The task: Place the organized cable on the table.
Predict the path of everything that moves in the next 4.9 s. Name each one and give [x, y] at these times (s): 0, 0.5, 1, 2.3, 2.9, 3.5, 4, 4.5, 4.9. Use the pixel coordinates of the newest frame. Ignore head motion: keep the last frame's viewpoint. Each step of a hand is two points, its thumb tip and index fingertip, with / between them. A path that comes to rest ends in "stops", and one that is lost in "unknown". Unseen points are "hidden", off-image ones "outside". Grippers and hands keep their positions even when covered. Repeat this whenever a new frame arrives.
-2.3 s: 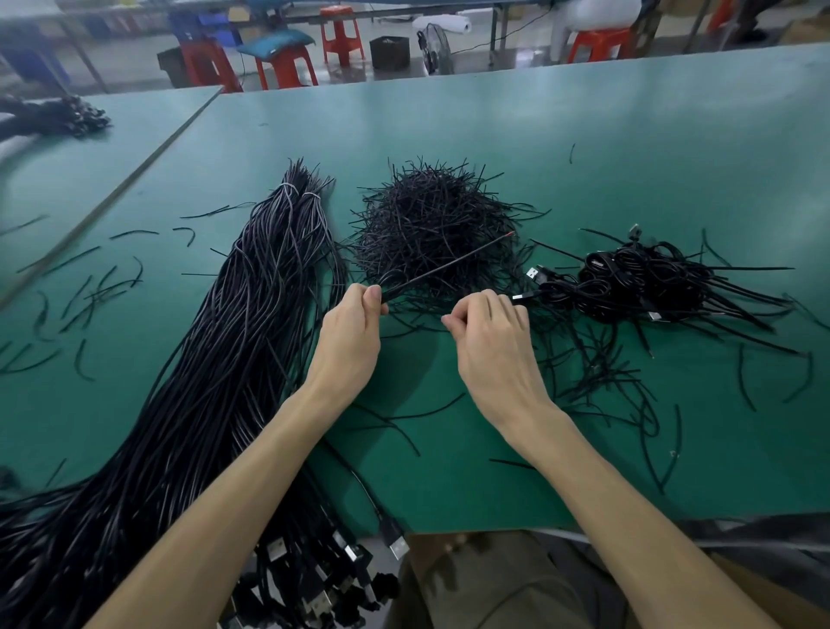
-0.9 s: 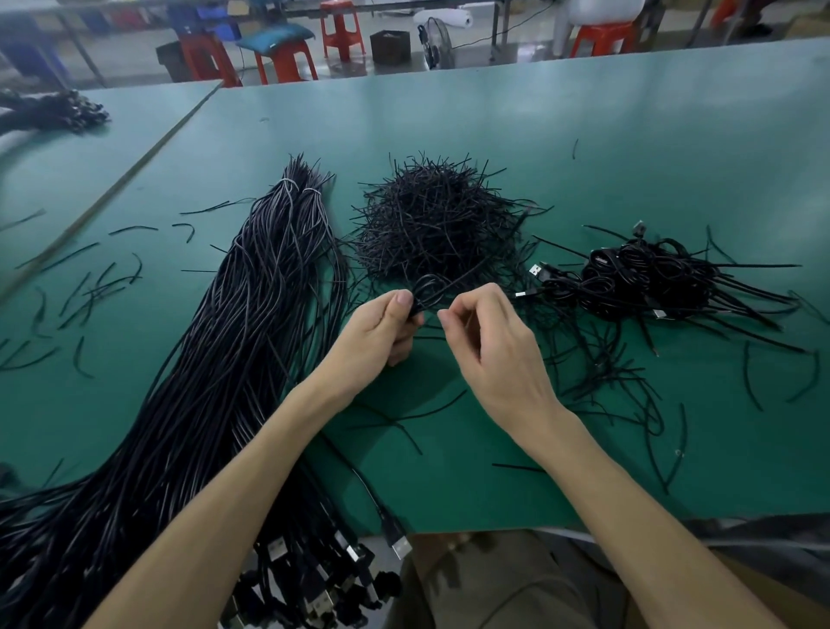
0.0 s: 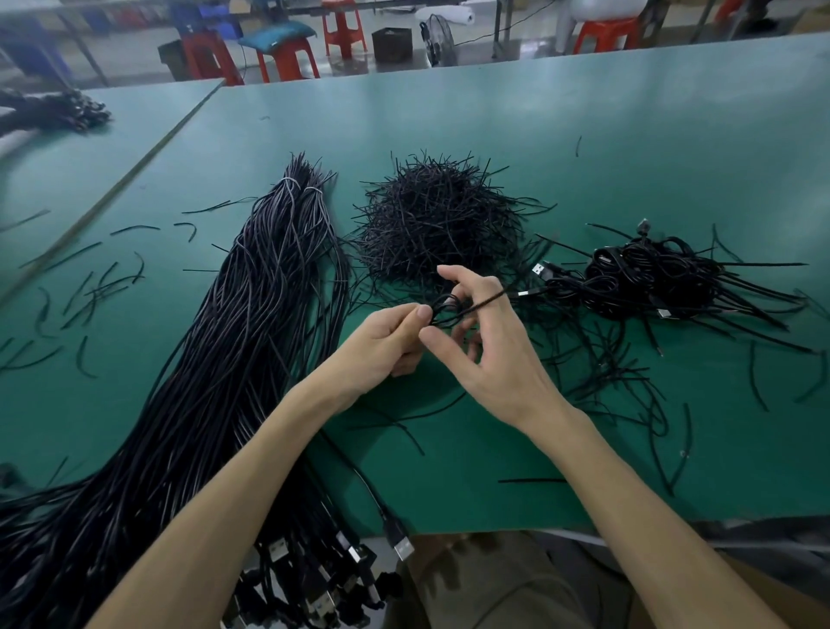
black USB cable: [445, 311] [447, 318] [443, 318] [436, 310] [433, 314] [442, 313] [435, 311] [425, 318] [422, 324]
black twist tie: hidden hidden [443, 329] hidden hidden hidden hidden [431, 321] [427, 322]
left hand: [431, 306]/[414, 338] [430, 310]/[421, 345] [425, 310]/[418, 344] [429, 328]/[438, 296] [420, 317]/[436, 304] [427, 327]/[438, 306] [421, 322]/[432, 323] [416, 309]/[433, 297] [432, 331]/[439, 273]
right hand: [426, 328]/[440, 268] [420, 336]/[426, 303] [423, 337]/[448, 328] [438, 323]/[434, 335] [441, 324]/[448, 341] [445, 325]/[445, 333] [439, 329]/[452, 343] [443, 321]/[447, 334] [440, 320]/[444, 330]

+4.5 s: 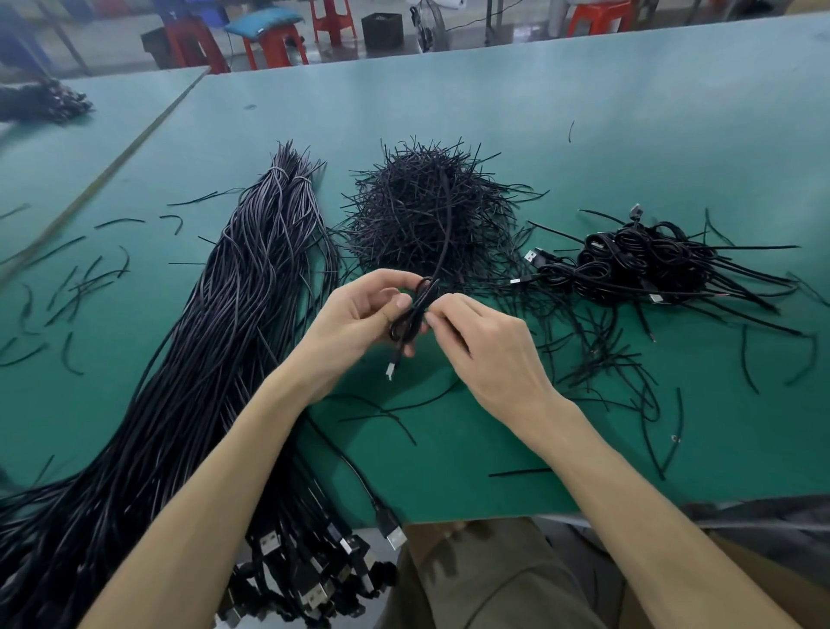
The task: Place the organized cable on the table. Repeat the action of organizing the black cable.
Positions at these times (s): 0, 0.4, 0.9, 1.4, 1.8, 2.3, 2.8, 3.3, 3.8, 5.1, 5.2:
black USB cable: [416, 309] [413, 315] [416, 313] [428, 314] [426, 295] [418, 300] [423, 298] [409, 311] [395, 316] [416, 288] [412, 300]
left hand: [407, 300]/[425, 288] [424, 322]/[430, 263] [406, 308]/[420, 253] [423, 316]/[431, 276] [419, 300]/[404, 297] [390, 275]/[412, 277] [424, 310]/[424, 306] [412, 289]/[403, 338] [402, 281]/[414, 304] [408, 298]/[410, 284] [412, 304]/[409, 295]
right hand: [435, 312]/[440, 325] [432, 311]/[436, 321] [436, 308]/[438, 317] [447, 309]/[445, 316] [442, 307]/[447, 319] [439, 303]/[441, 315] [439, 310]/[441, 317] [426, 313]/[431, 325] [427, 311]/[432, 315] [430, 309]/[428, 296] [437, 306]/[425, 279]

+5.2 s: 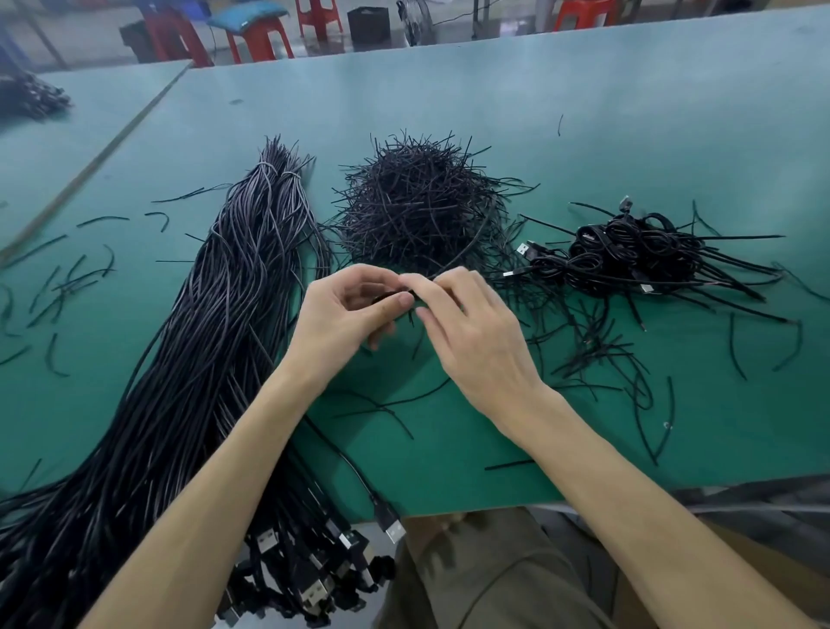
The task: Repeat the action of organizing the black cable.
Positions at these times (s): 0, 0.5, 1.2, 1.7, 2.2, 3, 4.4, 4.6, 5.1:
black USB cable: [407, 294] [462, 269] [538, 217] [549, 259] [558, 262] [558, 262] hidden hidden hidden
black USB cable: hidden hidden hidden hidden hidden hidden [400, 295] [406, 310] [411, 331]
left hand: [408, 298]/[404, 289] [415, 304]/[412, 283] [400, 311]/[400, 302] [391, 304]/[384, 308] [337, 276]/[334, 274] [295, 284]/[288, 297] [401, 312]/[413, 326] [406, 313]/[417, 327] [391, 362]/[384, 386]
right hand: [432, 300]/[420, 273] [479, 278]/[486, 262] [564, 221]/[566, 201] [555, 274]/[566, 245] [434, 309]/[432, 291] [440, 313]/[439, 306] [433, 290]/[451, 235] [424, 306]/[418, 243] [478, 301]/[447, 286]

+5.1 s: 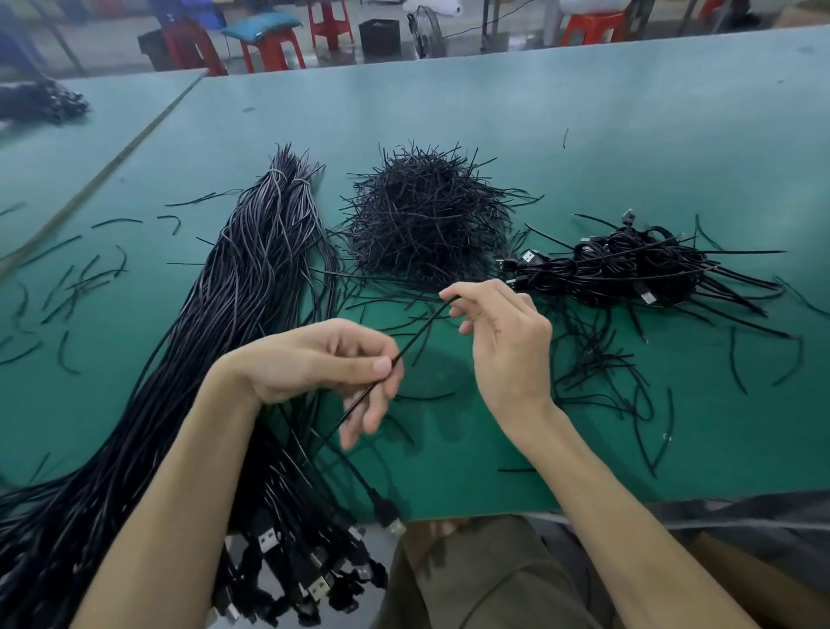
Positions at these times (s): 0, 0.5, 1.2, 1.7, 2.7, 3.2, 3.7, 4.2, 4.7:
black USB cable: [415, 337] [394, 352] [407, 323] [405, 287] [411, 302] [380, 357] [412, 323] [367, 312] [412, 320]
left hand: [395, 367]/[387, 390] [377, 400]/[369, 417] [430, 293]/[421, 335] [363, 276]/[387, 285] [385, 285]/[399, 328] [399, 373]/[416, 405] [425, 336]/[443, 342] [324, 244]/[344, 264] [412, 322]/[398, 341]
right hand: [481, 309]/[451, 293] [407, 327]/[405, 293] [432, 314]/[431, 280] [466, 294]/[460, 306] [437, 300]/[463, 341] [442, 292]/[457, 336] [443, 302]/[445, 319] [399, 339]/[407, 345] [436, 298]/[448, 330]

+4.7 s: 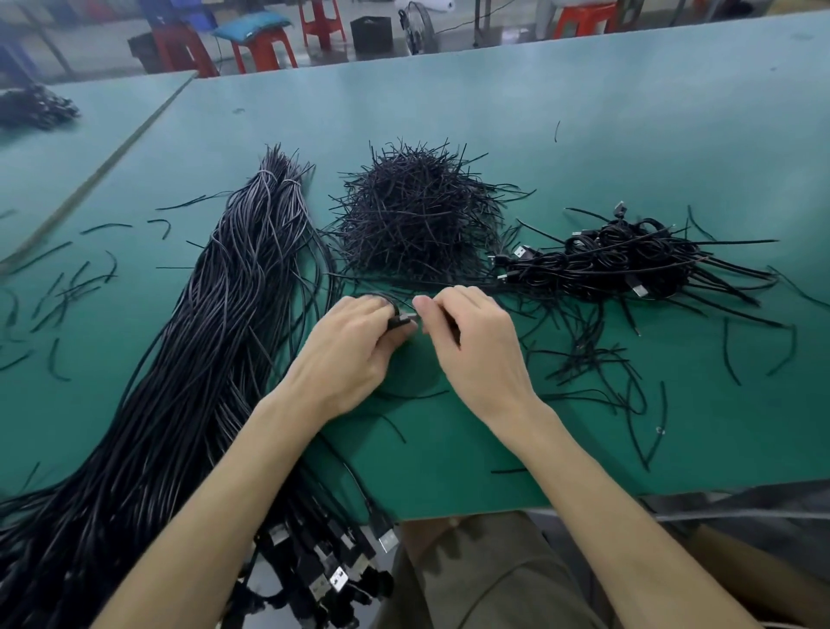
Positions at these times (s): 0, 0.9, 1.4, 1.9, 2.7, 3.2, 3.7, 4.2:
black USB cable: [402, 319] [352, 295] [349, 293] [368, 305] [389, 303] [359, 302] [360, 286] [391, 313]
left hand: [403, 321]/[389, 340] [349, 273]/[384, 256] [338, 264]/[383, 248] [337, 259]/[347, 294] [395, 318]/[405, 322] [353, 272]/[391, 288] [356, 278]/[365, 318] [390, 303]/[403, 331]
right hand: [426, 296]/[438, 328] [416, 318]/[428, 347] [427, 305]/[428, 343] [383, 339]/[407, 356] [428, 294]/[433, 339] [398, 335]/[388, 341] [397, 342]/[391, 305] [390, 346]/[391, 286]

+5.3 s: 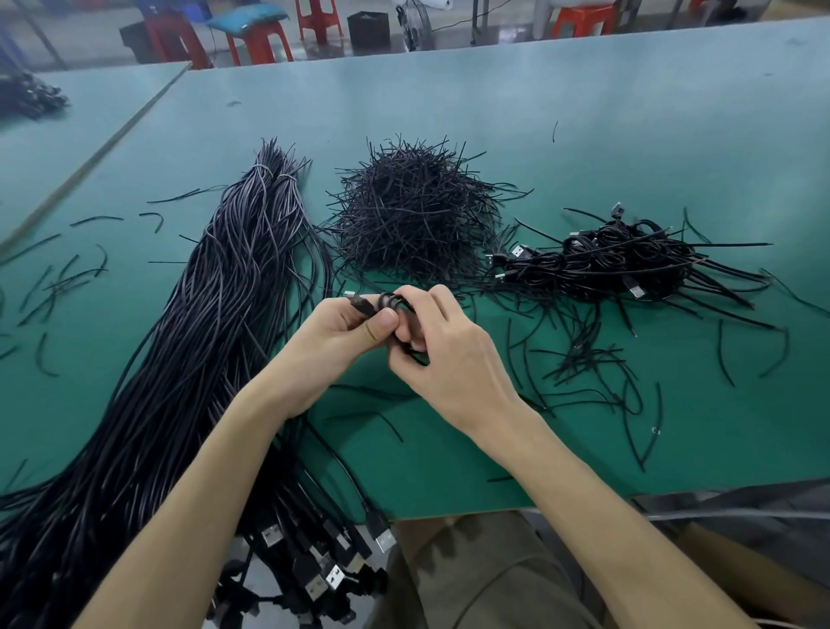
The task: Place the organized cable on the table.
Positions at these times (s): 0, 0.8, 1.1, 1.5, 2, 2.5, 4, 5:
black USB cable: [396, 314] [403, 326] [401, 314] [394, 312] [396, 320] [398, 318] [398, 324] [333, 277]
left hand: [399, 310]/[408, 337] [398, 336]/[400, 330] [392, 319]/[394, 317] [394, 319]/[378, 297] [398, 311]/[393, 315] [391, 310]/[394, 307] [379, 298]/[364, 336] [310, 263]/[330, 309]
right hand: [394, 344]/[398, 295] [376, 350]/[390, 290] [385, 336]/[406, 280] [399, 330]/[413, 323] [436, 337]/[421, 340] [434, 342]/[419, 335] [411, 340]/[411, 319] [449, 306]/[467, 285]

